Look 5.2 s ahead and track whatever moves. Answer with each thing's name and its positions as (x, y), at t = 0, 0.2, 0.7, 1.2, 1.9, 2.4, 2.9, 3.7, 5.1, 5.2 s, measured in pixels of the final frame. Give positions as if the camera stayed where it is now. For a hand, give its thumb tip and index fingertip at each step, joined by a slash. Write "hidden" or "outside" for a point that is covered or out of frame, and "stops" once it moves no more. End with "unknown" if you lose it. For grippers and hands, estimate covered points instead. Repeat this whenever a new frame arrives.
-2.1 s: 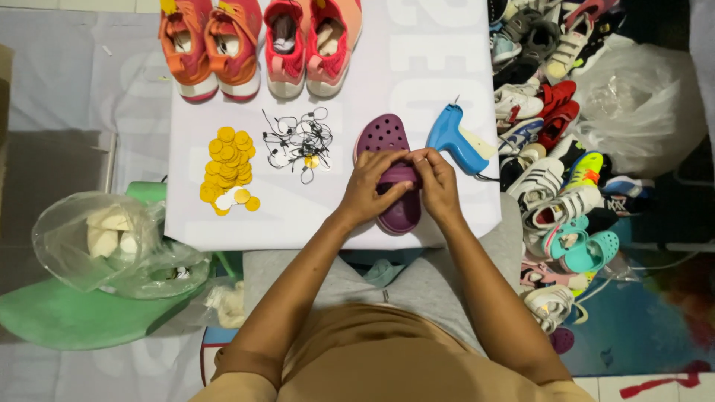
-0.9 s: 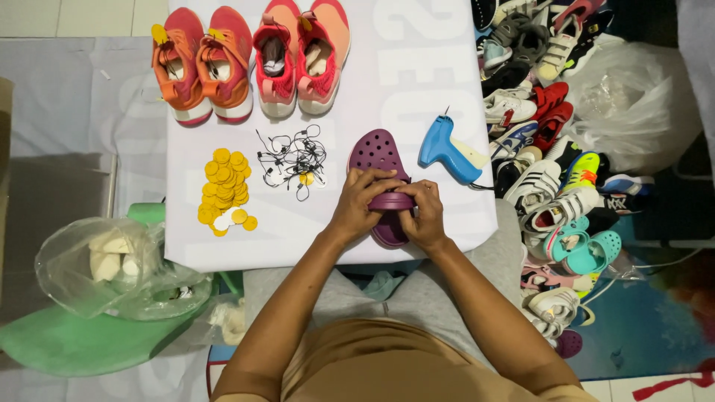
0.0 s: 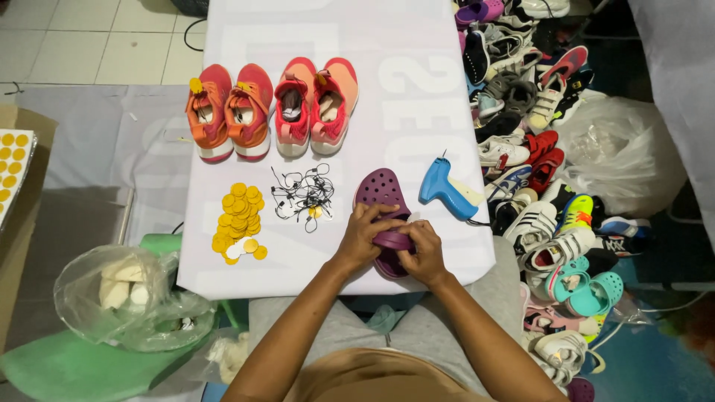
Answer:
purple clog shoe: (385, 223) (385, 222) (385, 220) (386, 217) (381, 217) (381, 216) (381, 215) (380, 216) (382, 204) (387, 205)
left hand: (395, 236)/(402, 226) (395, 236)/(399, 229) (397, 243)/(394, 230) (393, 247)/(390, 232) (394, 247)/(388, 230) (392, 246)/(389, 231) (391, 244)/(389, 230) (391, 242)/(388, 231) (359, 234)/(361, 217) (363, 234)/(367, 214)
right hand: (395, 241)/(397, 236) (396, 239)/(396, 234) (406, 231)/(404, 221) (401, 227)/(405, 216) (401, 239)/(401, 224) (398, 242)/(396, 235) (398, 242)/(397, 227) (402, 239)/(399, 239) (393, 243)/(393, 241) (396, 243)/(394, 243)

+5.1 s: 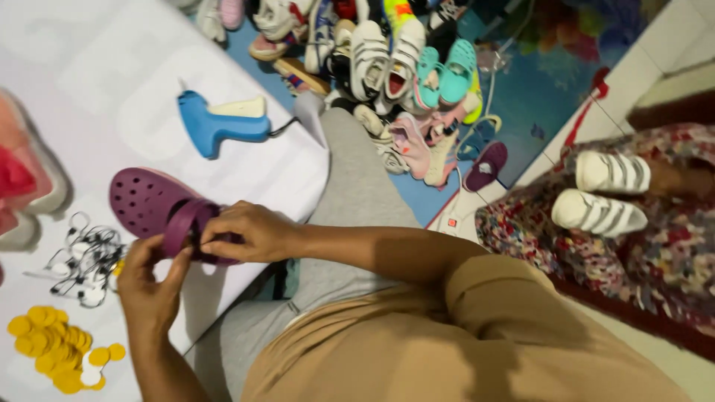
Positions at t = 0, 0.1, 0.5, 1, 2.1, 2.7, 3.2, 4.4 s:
purple clog shoe: (170, 216) (170, 217) (179, 218) (168, 225) (175, 230) (171, 231) (178, 227) (182, 223)
yellow round tag with black string: (118, 268) (122, 262) (137, 241) (144, 239) (195, 230) (218, 233) (218, 225) hidden
left hand: (188, 255)/(172, 240) (186, 258)/(168, 237) (138, 257)/(122, 243) (152, 243)/(140, 235) (201, 238)/(193, 226) (221, 247)/(219, 240) (190, 243)/(191, 234) (216, 251)/(197, 229)
right hand: (210, 250)/(210, 247) (210, 253)/(210, 251) (216, 255)/(217, 255) (217, 233)/(212, 232) (231, 226)/(225, 219) (225, 235)/(230, 244) (226, 220)/(232, 231) (232, 232)/(226, 232)

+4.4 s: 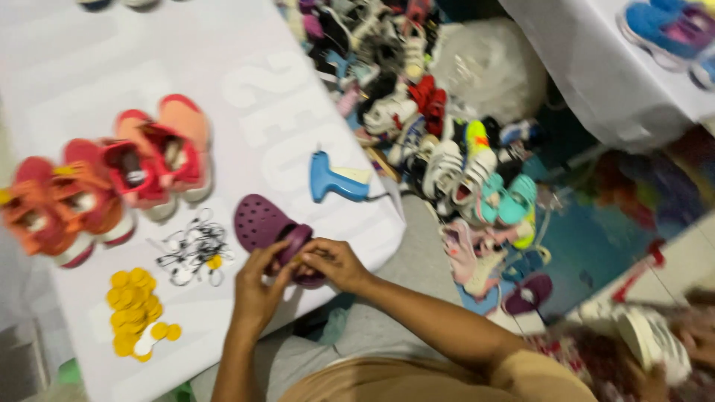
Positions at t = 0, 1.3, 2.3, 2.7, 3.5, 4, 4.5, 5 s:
yellow round tag with black string: hidden (301, 249) (277, 236) (277, 236) (283, 237) (287, 245) (268, 245) (280, 234)
left hand: (291, 268)/(287, 245) (289, 258)/(282, 247) (268, 237)/(274, 237) (269, 238)/(275, 238) (279, 239)/(282, 236) (283, 244)/(285, 232) (254, 240)/(262, 222) (274, 239)/(284, 222)
right hand: (306, 259)/(302, 258) (312, 244)/(313, 234) (292, 262)/(286, 252) (296, 257)/(292, 258) (296, 286)/(297, 289) (302, 281)/(301, 283) (304, 279)/(305, 279) (307, 281)/(310, 284)

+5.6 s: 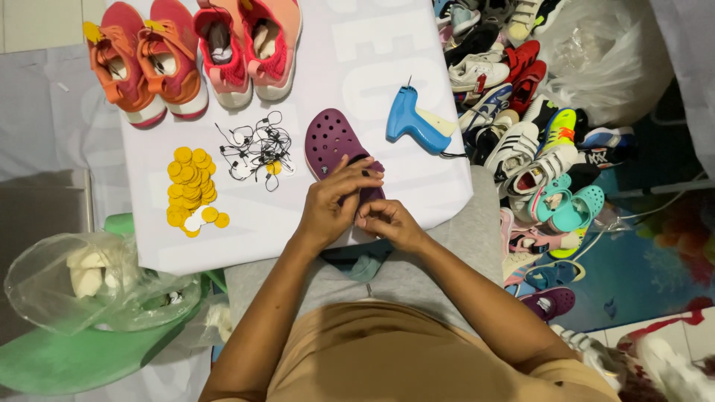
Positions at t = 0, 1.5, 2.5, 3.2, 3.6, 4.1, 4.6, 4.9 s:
yellow round tag with black string: hidden hidden (362, 174) (363, 185) (359, 183) (345, 174) (360, 179) (349, 173)
left hand: (359, 186)/(382, 182) (363, 189)/(380, 181) (353, 187)/(367, 179) (354, 190)/(365, 174) (352, 190)/(358, 172) (333, 182)/(343, 162) (347, 189)/(356, 162) (340, 181)/(345, 167)
right hand: (361, 222)/(362, 221) (364, 219)/(361, 218) (365, 218)/(363, 218) (365, 219)/(363, 219) (365, 219)/(363, 220) (367, 214)/(367, 216) (373, 208)/(370, 211) (392, 192)/(388, 194)

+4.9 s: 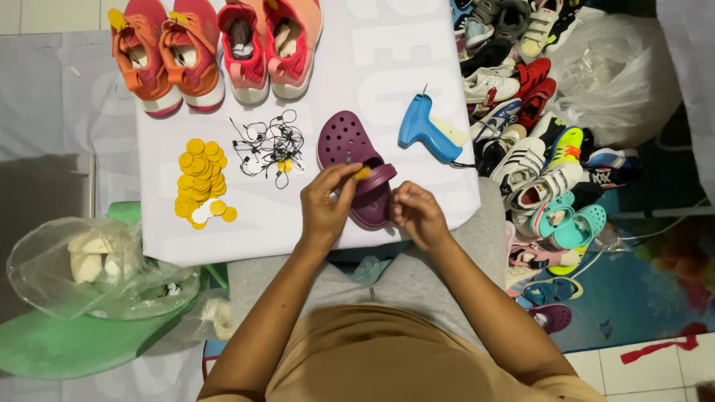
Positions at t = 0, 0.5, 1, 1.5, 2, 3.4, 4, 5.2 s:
yellow round tag with black string: (362, 173) (371, 168) (380, 163) (361, 141) (351, 138) (364, 148) (366, 136) (362, 141)
left hand: (354, 180)/(360, 167) (361, 157)/(365, 153) (374, 175)/(376, 162) (358, 156)/(361, 139) (337, 146)/(352, 123) (366, 163)/(361, 109) (356, 144)/(368, 137) (372, 149)/(360, 135)
right hand: (403, 195)/(399, 197) (403, 209)/(398, 213) (393, 211)/(387, 214) (381, 202)/(374, 201) (381, 201)/(374, 200) (376, 134)/(369, 118) (387, 116)/(385, 115) (389, 120)/(386, 119)

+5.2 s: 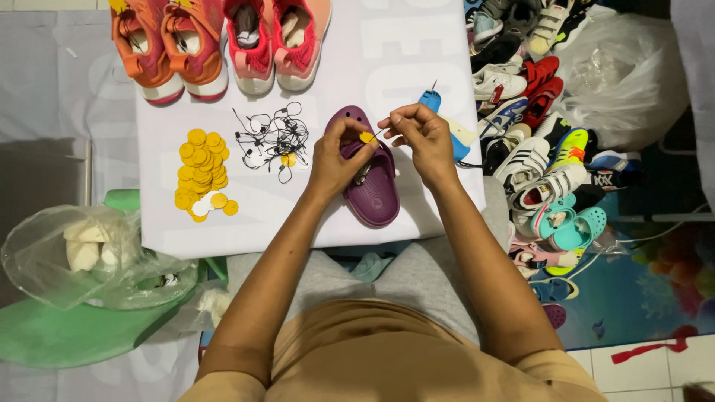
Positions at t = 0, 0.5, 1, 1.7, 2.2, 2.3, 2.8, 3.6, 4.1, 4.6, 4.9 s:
left hand: (376, 146)/(364, 131) (367, 145)/(361, 141) (349, 157)/(359, 139) (348, 184)/(354, 170) (350, 182)/(349, 173) (350, 180)/(348, 174) (364, 186)/(342, 154) (355, 170)/(351, 168) (371, 170)/(365, 171) (370, 167)/(365, 167) (371, 182)/(366, 182)
right hand: (396, 117)/(393, 115) (415, 117)/(412, 115) (383, 177)/(381, 172) (397, 170)/(393, 164) (398, 169)/(396, 164) (397, 168)/(395, 163) (386, 170)/(384, 164) (409, 153)/(406, 148) (405, 115)/(402, 110) (405, 111)/(402, 106) (397, 142)/(395, 136)

